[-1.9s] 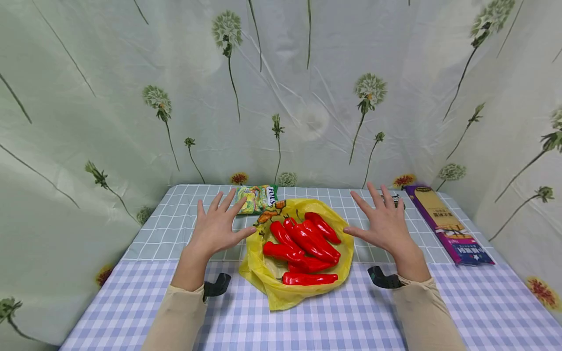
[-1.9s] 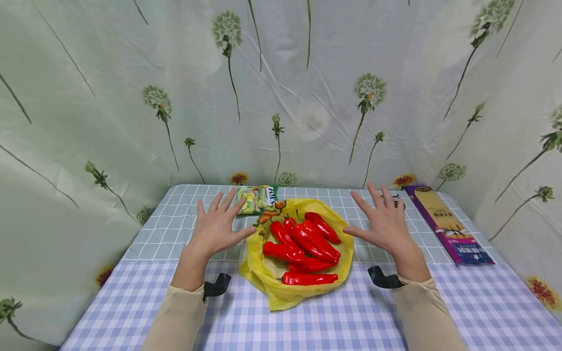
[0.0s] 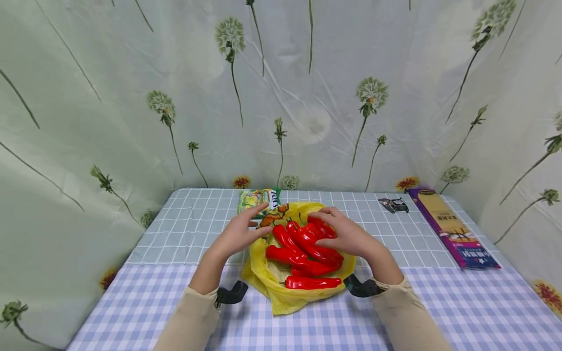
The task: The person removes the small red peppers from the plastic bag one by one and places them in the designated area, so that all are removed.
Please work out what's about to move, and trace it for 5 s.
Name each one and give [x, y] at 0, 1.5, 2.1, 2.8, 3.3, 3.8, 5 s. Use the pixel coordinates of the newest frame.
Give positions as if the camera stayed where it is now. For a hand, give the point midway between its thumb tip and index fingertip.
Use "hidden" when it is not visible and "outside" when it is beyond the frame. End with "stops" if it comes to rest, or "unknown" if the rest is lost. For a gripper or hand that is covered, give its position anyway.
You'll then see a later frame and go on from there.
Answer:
small red pepper: [312, 247] [311, 244] [316, 230] [338, 207] [354, 209] [359, 218] [358, 215]
left hand: [267, 217] [260, 228] [262, 232] [258, 232] stops
right hand: [310, 232] [305, 243] [313, 227] [337, 205] [353, 209] [359, 217] [355, 215]

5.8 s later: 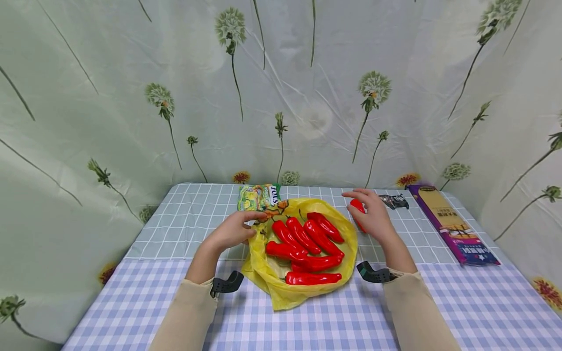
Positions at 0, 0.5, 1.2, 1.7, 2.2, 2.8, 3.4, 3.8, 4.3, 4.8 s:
small red pepper: [285, 252] [285, 252] [285, 252] [285, 252] [285, 251] [290, 249] [302, 238] [313, 224] [327, 210] [340, 198]
right hand: [345, 202] [321, 215] [292, 243] [282, 257] [282, 257] [289, 249] [304, 237] [316, 225] [330, 210] [343, 204]

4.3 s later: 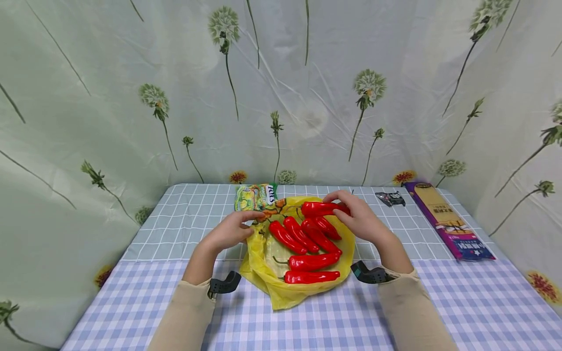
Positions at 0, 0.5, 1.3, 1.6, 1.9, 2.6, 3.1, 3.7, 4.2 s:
small red pepper: [323, 209] [336, 197] [362, 190] [367, 193] [371, 199] [372, 211] [368, 211] [362, 213] [363, 213]
right hand: [326, 209] [339, 202] [366, 194] [372, 198] [376, 203] [377, 216] [372, 216] [365, 216] [366, 208]

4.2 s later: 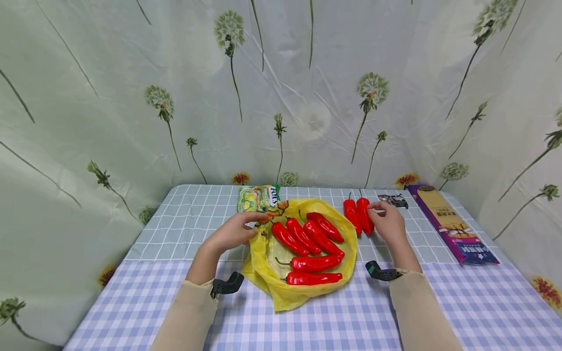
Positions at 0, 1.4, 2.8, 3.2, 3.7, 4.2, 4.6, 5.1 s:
small red pepper: [321, 238] [321, 238] [316, 233] [317, 232] [317, 233] [319, 224] [323, 213] [339, 204]
right hand: [368, 210] [314, 231] [312, 236] [312, 233] [313, 235] [316, 224] [323, 214] [338, 202]

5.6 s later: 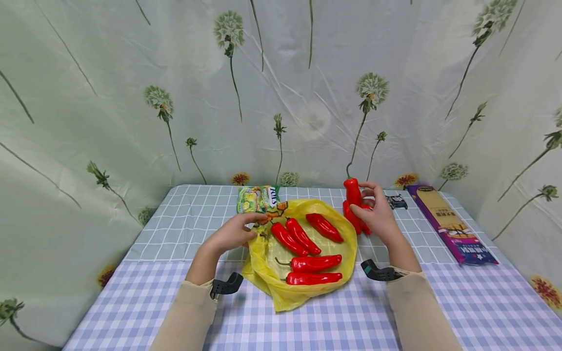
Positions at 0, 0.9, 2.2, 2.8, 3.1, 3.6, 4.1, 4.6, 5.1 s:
small red pepper: [355, 198] [383, 202] [381, 214] [381, 218] stops
right hand: [355, 195] [383, 196] [381, 214] [383, 214] [385, 210] [369, 201] [340, 211] [318, 239] [312, 258]

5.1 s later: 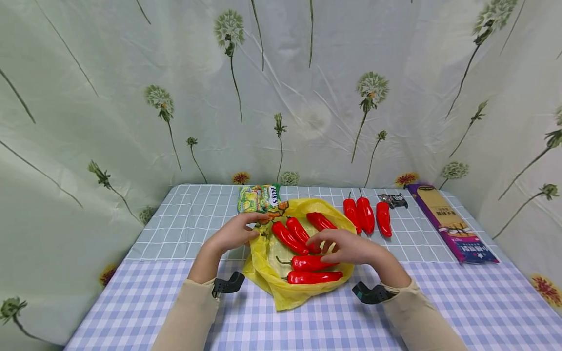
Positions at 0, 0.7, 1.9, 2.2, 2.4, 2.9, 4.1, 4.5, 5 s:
small red pepper: [314, 262] [312, 263] [312, 263] [318, 250] [327, 231] [363, 200] [399, 212] stops
right hand: [312, 257] [310, 266] [309, 267] [316, 253] [326, 234] [364, 201] [400, 211] [399, 215] [398, 211]

